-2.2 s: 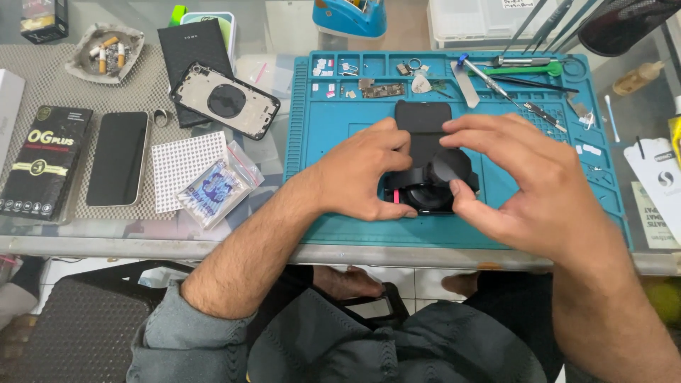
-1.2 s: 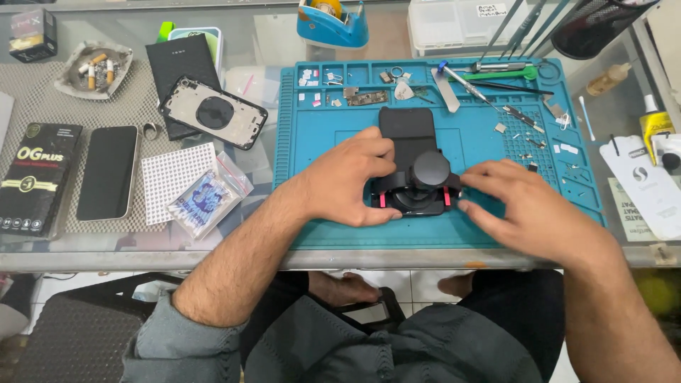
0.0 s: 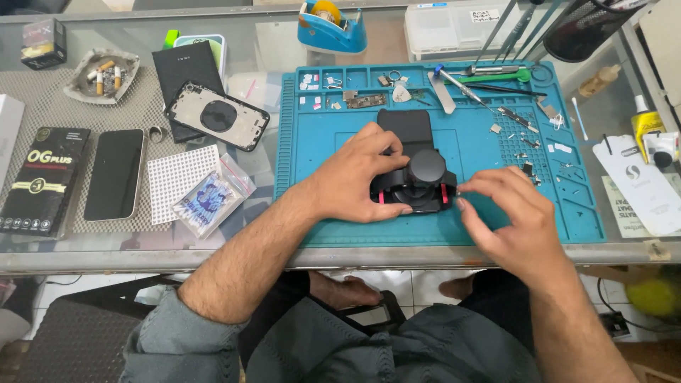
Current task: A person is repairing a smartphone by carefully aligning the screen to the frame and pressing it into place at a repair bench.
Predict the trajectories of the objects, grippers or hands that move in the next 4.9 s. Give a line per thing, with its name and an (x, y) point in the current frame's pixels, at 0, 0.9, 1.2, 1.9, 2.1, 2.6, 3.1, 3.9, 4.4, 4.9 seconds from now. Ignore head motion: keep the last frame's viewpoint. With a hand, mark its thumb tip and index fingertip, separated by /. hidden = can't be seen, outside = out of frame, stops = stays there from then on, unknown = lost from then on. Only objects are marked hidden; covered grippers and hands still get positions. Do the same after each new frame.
right hand: (460, 198)/(462, 191) (472, 191)/(463, 178) (457, 194)/(457, 182) (448, 214)/(457, 167) (415, 222)/(440, 165) (439, 194)/(445, 163) (435, 179)/(435, 163) (420, 214)/(434, 160) (449, 217)/(442, 144) (399, 128)/(407, 98)

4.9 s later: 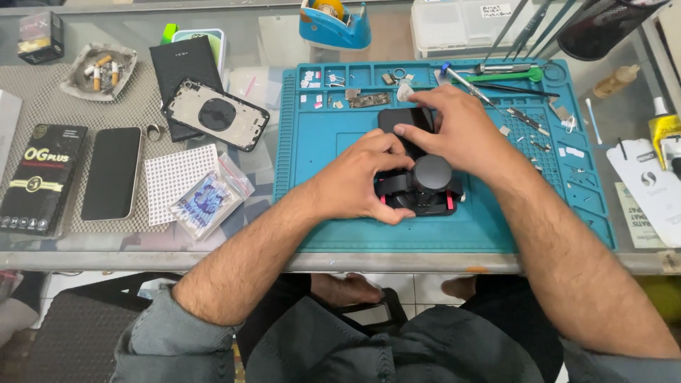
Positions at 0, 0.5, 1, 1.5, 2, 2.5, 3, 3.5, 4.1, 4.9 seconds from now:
left hand: (409, 215)/(414, 168) (410, 217)/(415, 168) (402, 211)/(416, 167) (387, 201)/(408, 162) (394, 205)/(406, 172) (390, 206)/(383, 181) (380, 205)/(374, 187) stops
right hand: (405, 129)/(414, 98) (407, 134)/(411, 106) (409, 136)/(413, 107) (410, 134)/(413, 106) (474, 182)/(458, 164) (465, 204)/(455, 177) (466, 203)/(458, 189) (461, 209)/(460, 189) stops

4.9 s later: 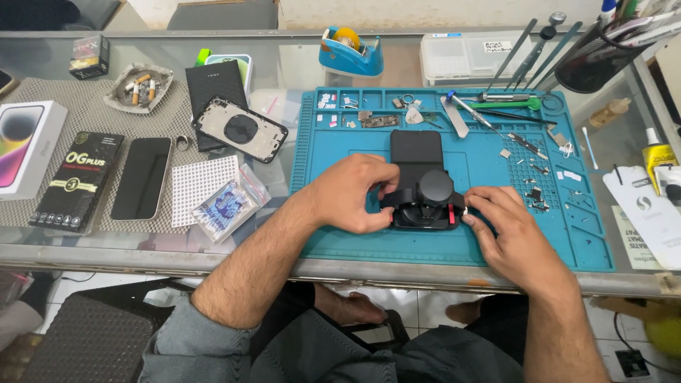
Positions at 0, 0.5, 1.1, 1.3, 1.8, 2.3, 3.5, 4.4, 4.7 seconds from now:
left hand: (388, 214)/(383, 199) (388, 214)/(383, 197) (414, 220)/(417, 186) (416, 225)/(421, 185) (418, 227)/(416, 190) (418, 226)/(415, 190) (412, 208)/(396, 198) stops
right hand: (464, 221)/(463, 199) (465, 220)/(463, 199) (434, 228)/(445, 179) (433, 221)/(439, 179) (432, 226)/(462, 152) (433, 224)/(469, 165) (449, 189)/(445, 153) (445, 196)/(448, 165) (439, 200)/(443, 168)

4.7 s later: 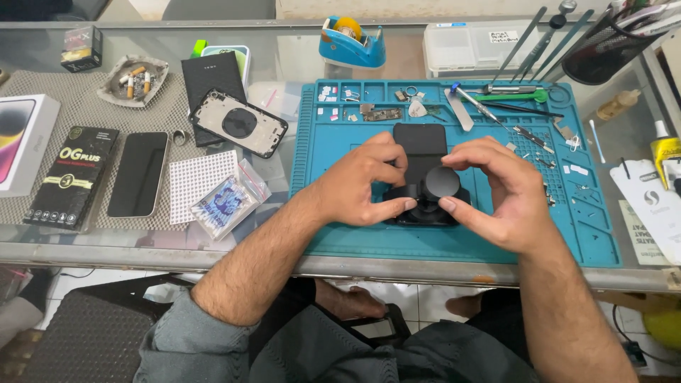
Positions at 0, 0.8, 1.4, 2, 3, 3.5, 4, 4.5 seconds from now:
right hand: (443, 198)/(447, 165) (439, 202)/(441, 154) (429, 209)/(446, 156) (426, 209)/(446, 158) (438, 201)/(445, 157) (438, 202)/(448, 154) (469, 189)/(472, 141) (534, 93)/(532, 86)

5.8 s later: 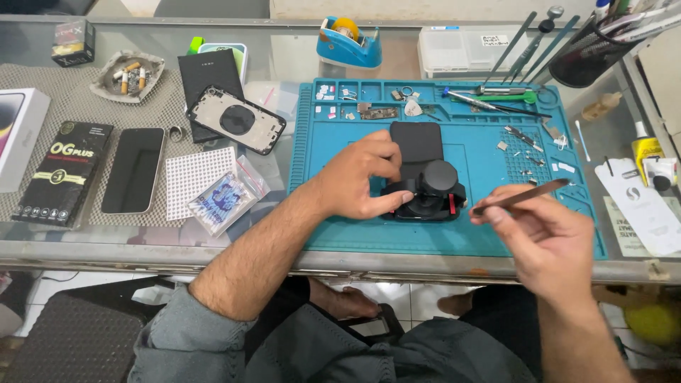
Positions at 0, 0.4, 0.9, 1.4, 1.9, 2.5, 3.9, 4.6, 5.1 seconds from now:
flat metal pry tool: (520, 197) (471, 215) (449, 216) (447, 218) (448, 220) (446, 226) (406, 255) (427, 256) (432, 255)
right hand: (488, 213)/(486, 209) (443, 221)/(448, 215) (422, 217)/(423, 215) (423, 218)/(420, 216) (425, 218)/(423, 217) (425, 218)/(419, 221) (413, 242)/(404, 229) (434, 247)/(421, 232) (440, 246)/(425, 231)

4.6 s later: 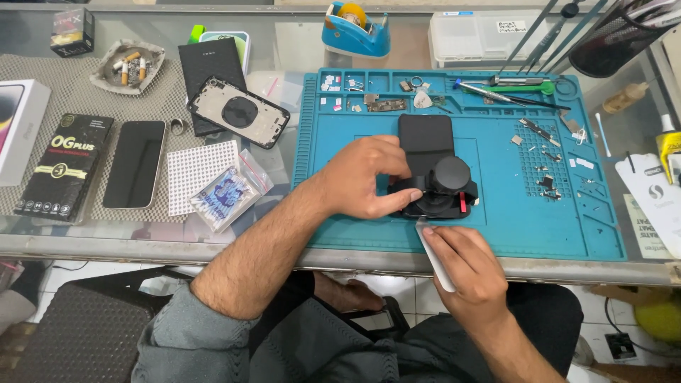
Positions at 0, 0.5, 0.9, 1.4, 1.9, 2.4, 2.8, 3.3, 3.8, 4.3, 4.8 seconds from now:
flat metal pry tool: (435, 257) (440, 257) (444, 257) (449, 255) (467, 234) (413, 251) (495, 214) (494, 214) (489, 220) (484, 226) (484, 226)
right hand: (442, 247)/(428, 232) (449, 246)/(433, 231) (458, 246)/(436, 232) (465, 249)/(440, 232) (445, 223)/(438, 225) (423, 233)/(412, 238) (470, 217)/(474, 212) (466, 220)/(471, 214) (463, 218)/(467, 218) (459, 215)/(456, 221) (460, 213)/(454, 221)

